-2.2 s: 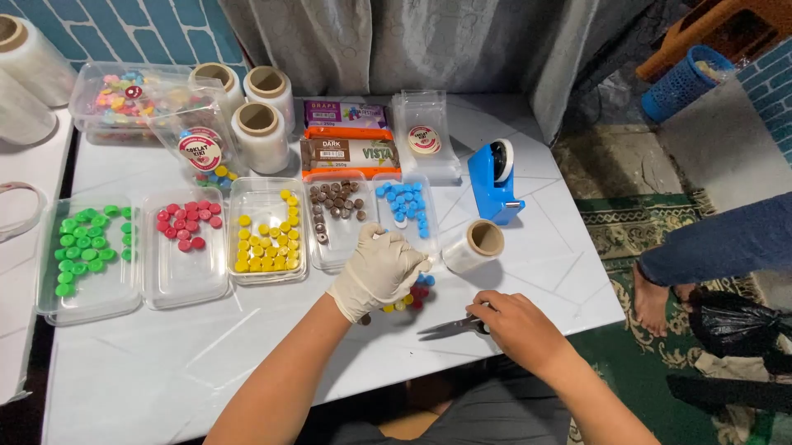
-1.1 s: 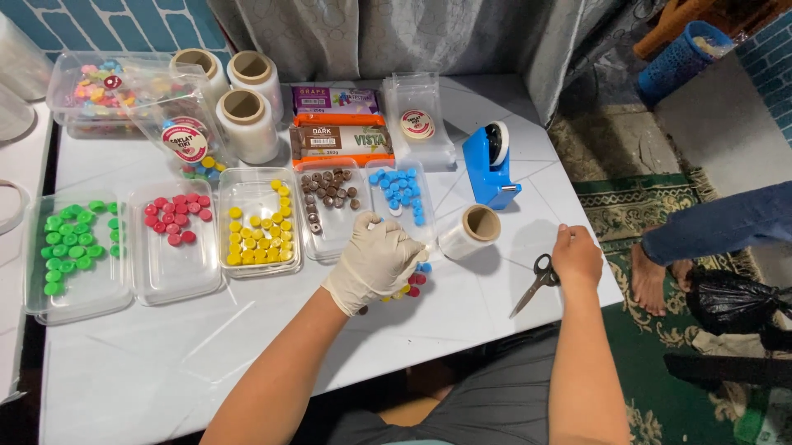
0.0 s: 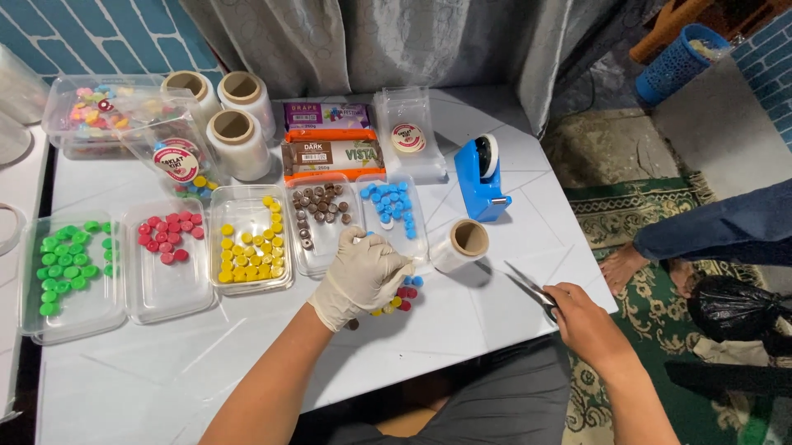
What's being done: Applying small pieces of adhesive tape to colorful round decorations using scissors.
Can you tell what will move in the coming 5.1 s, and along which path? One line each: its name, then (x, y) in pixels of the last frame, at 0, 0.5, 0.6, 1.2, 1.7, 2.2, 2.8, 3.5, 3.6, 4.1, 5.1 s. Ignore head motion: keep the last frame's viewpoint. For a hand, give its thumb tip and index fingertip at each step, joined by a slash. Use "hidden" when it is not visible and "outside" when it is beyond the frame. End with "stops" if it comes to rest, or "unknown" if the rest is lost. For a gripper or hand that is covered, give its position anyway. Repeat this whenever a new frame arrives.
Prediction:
black-handled scissors: (537, 293) (478, 271) (462, 266) (447, 260) (432, 269) (471, 279) (434, 331) (396, 332) (396, 331) (394, 328) (399, 336)
small piece of clear plastic film: hidden hidden hidden hidden (411, 261) (382, 233) (364, 296) (351, 308) (350, 309) (347, 309) (340, 313)
left hand: (409, 269)/(401, 268) (406, 269)/(403, 269) (405, 269)/(402, 268) (403, 265)/(399, 267) (404, 260)/(400, 262) (379, 228)/(374, 249) (358, 295)/(361, 304) (343, 305)/(343, 310) stops
right hand: (554, 315)/(543, 289) (515, 270)/(499, 261) (503, 256)/(492, 259) (490, 258)/(480, 265) (473, 265)/(464, 266) (511, 295)/(496, 281) (439, 367)/(428, 324) (401, 367)/(393, 325) (398, 368)/(388, 327) (398, 362)/(386, 326) (402, 367)/(397, 333)

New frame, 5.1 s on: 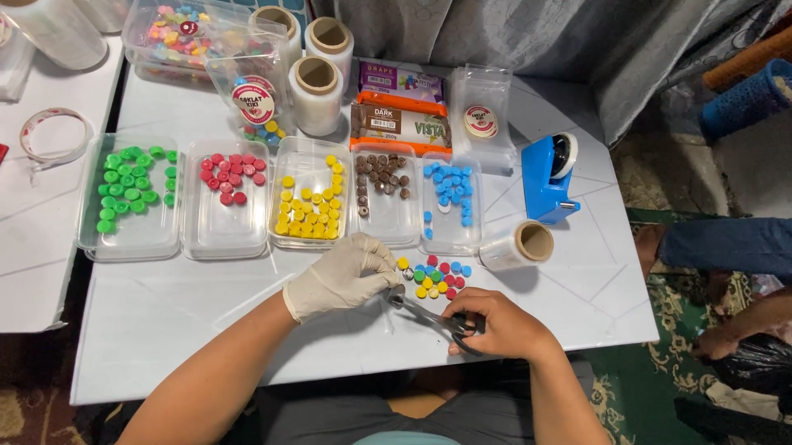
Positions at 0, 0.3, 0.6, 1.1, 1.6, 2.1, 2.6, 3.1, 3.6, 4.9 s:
black-handled scissors: (441, 321) (440, 325) (432, 320) (420, 314) (415, 311) (401, 308) (394, 298) (419, 317) (455, 323) (443, 310)
small piece of clear plastic film: (395, 288) (394, 288) (395, 287) (394, 283) (387, 263) (364, 223) (362, 221) (361, 222) (363, 227) (386, 256)
left hand: (396, 281)/(393, 286) (401, 277)/(397, 288) (398, 281)/(395, 284) (397, 280)/(394, 284) (387, 257)/(389, 261) (365, 218)/(366, 223) (361, 212)/(362, 218) (352, 216)/(362, 220) (356, 221)/(366, 238) (383, 256)/(375, 263)
right hand: (447, 354)/(444, 318) (449, 355)/(442, 324) (438, 347)/(433, 314) (436, 329)/(419, 307) (424, 331)/(416, 306) (419, 322)/(402, 303) (402, 322)/(400, 295) (428, 338)/(424, 313) (482, 332)/(478, 330) (393, 261)/(390, 259)

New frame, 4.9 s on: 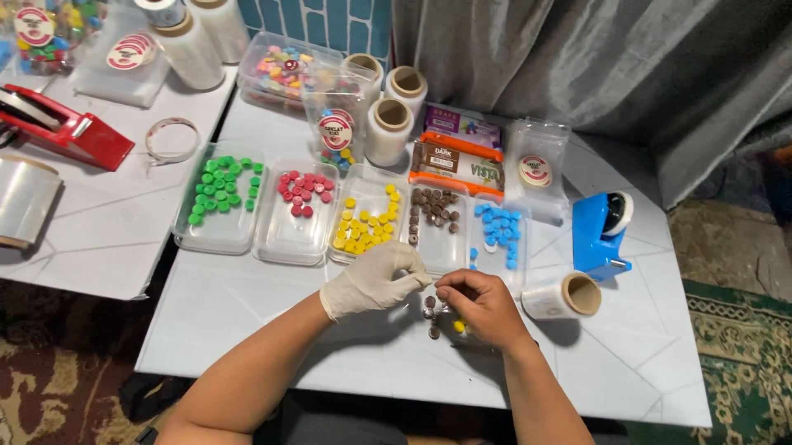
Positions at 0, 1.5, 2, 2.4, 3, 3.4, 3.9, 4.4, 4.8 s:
green round candy: hidden (260, 171) (409, 226) (444, 253) (449, 275) stops
small piece of clear plastic film: (433, 283) (457, 283) (467, 282) (467, 267) (454, 277) (452, 278) (451, 273) stops
left hand: (431, 282)/(422, 288) (250, 178)/(246, 183) (419, 237)/(410, 212) (451, 260)/(445, 242) (458, 285)/(452, 264) (459, 286)/(455, 265) (461, 285)/(456, 257) (469, 305)/(464, 257) (456, 263)/(454, 255)
right hand: (439, 290)/(435, 287) (462, 282)/(460, 278) (471, 278)/(470, 276) (471, 263)/(470, 260) (459, 278)/(460, 277) (454, 280)/(458, 277) (455, 273)/(458, 275) (459, 269)/(460, 268) (453, 270)/(454, 265)

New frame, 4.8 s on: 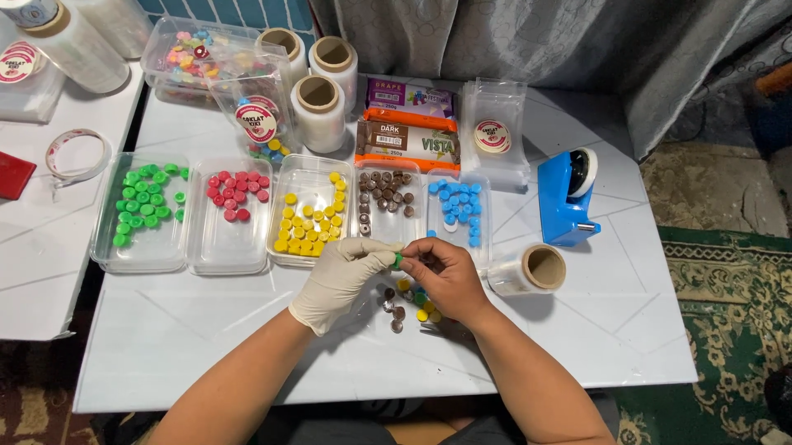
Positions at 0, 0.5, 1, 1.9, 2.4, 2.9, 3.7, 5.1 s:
green round candy: (397, 261) (394, 272) (393, 274) (402, 270) (412, 262) (407, 263) (401, 280) (406, 283)
small piece of clear plastic film: (397, 260) (396, 262) (397, 264) (401, 268) (411, 262) (403, 262) (399, 276) (404, 277)
left hand: (401, 253)/(399, 244) (403, 257)/(398, 255) (401, 260)/(393, 257) (401, 270)/(391, 257) (405, 271)/(392, 239) (400, 258)/(395, 257) (402, 275)/(376, 231) (406, 278)/(404, 271)
right hand: (402, 260)/(403, 254) (403, 265)/(404, 269) (402, 266)/(403, 264) (397, 277)/(401, 266) (409, 268)/(413, 266) (407, 266)/(406, 267) (401, 286)/(392, 263) (413, 271)/(408, 275)

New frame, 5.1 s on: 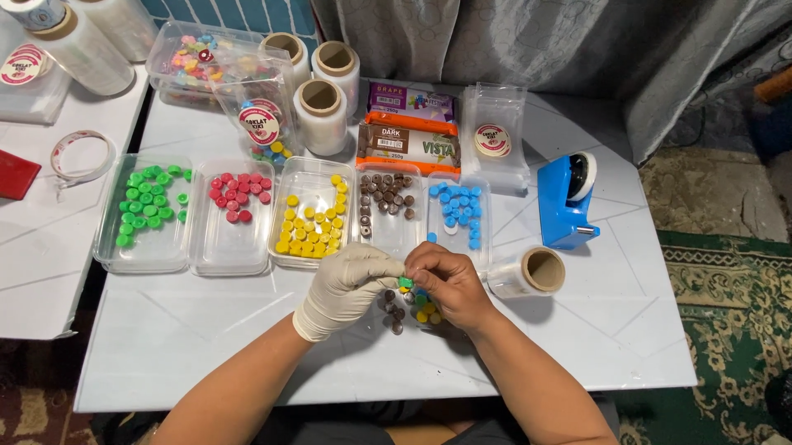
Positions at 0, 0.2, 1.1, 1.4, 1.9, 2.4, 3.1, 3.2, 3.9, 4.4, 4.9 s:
green round candy: (406, 283) (404, 282) (407, 272) (404, 278) (396, 275) (394, 275) (397, 262) stops
small piece of clear plastic film: (405, 277) (404, 277) (407, 270) (405, 275) (396, 273) (396, 275) (399, 260) stops
left hand: (406, 278)/(404, 271) (406, 272)/(404, 265) (405, 278)/(405, 259) (410, 286)/(410, 263) (398, 275)/(400, 272) (399, 275)/(398, 266) (411, 262)/(411, 252) (407, 272)/(404, 255) (404, 271)/(397, 251) stops
right hand: (413, 272)/(408, 276) (413, 273)/(408, 278) (404, 277)/(416, 259) (399, 290)/(405, 266) (397, 281)/(391, 265) (403, 271)/(399, 273) (407, 268)/(402, 261) (407, 268)/(400, 263) (406, 267)/(403, 265) (412, 262)/(405, 261) (412, 269)/(419, 255)

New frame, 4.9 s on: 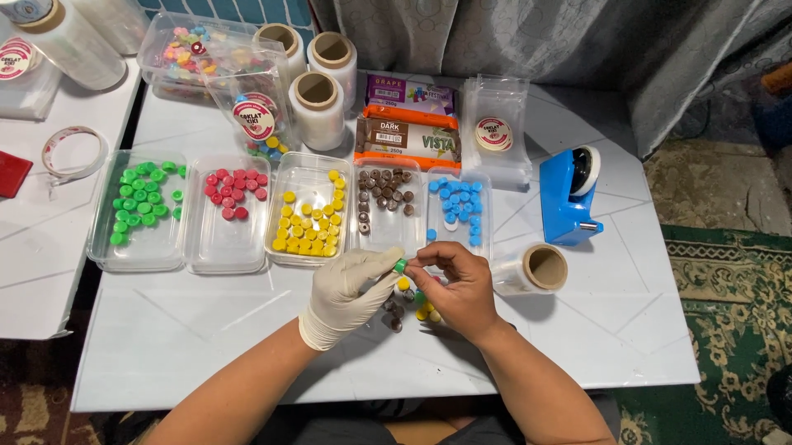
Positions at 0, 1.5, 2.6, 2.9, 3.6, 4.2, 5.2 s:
green round candy: (400, 266) (393, 266) (389, 265) (383, 262) (386, 261) (383, 259) (384, 283)
small piece of clear plastic film: (401, 265) (396, 264) (391, 263) (388, 258) (392, 257) (389, 256) (387, 282)
left hand: (397, 270)/(399, 254) (399, 268)/(398, 256) (403, 268)/(406, 257) (384, 265)/(396, 253) (393, 262)/(394, 249) (391, 257)/(392, 246) (382, 276)/(388, 263)
right hand: (411, 269)/(417, 254) (396, 276)/(397, 271) (397, 277)/(401, 262) (648, 259)/(645, 262) (613, 218)/(601, 216) (585, 244)/(585, 246) (407, 287)/(407, 264)

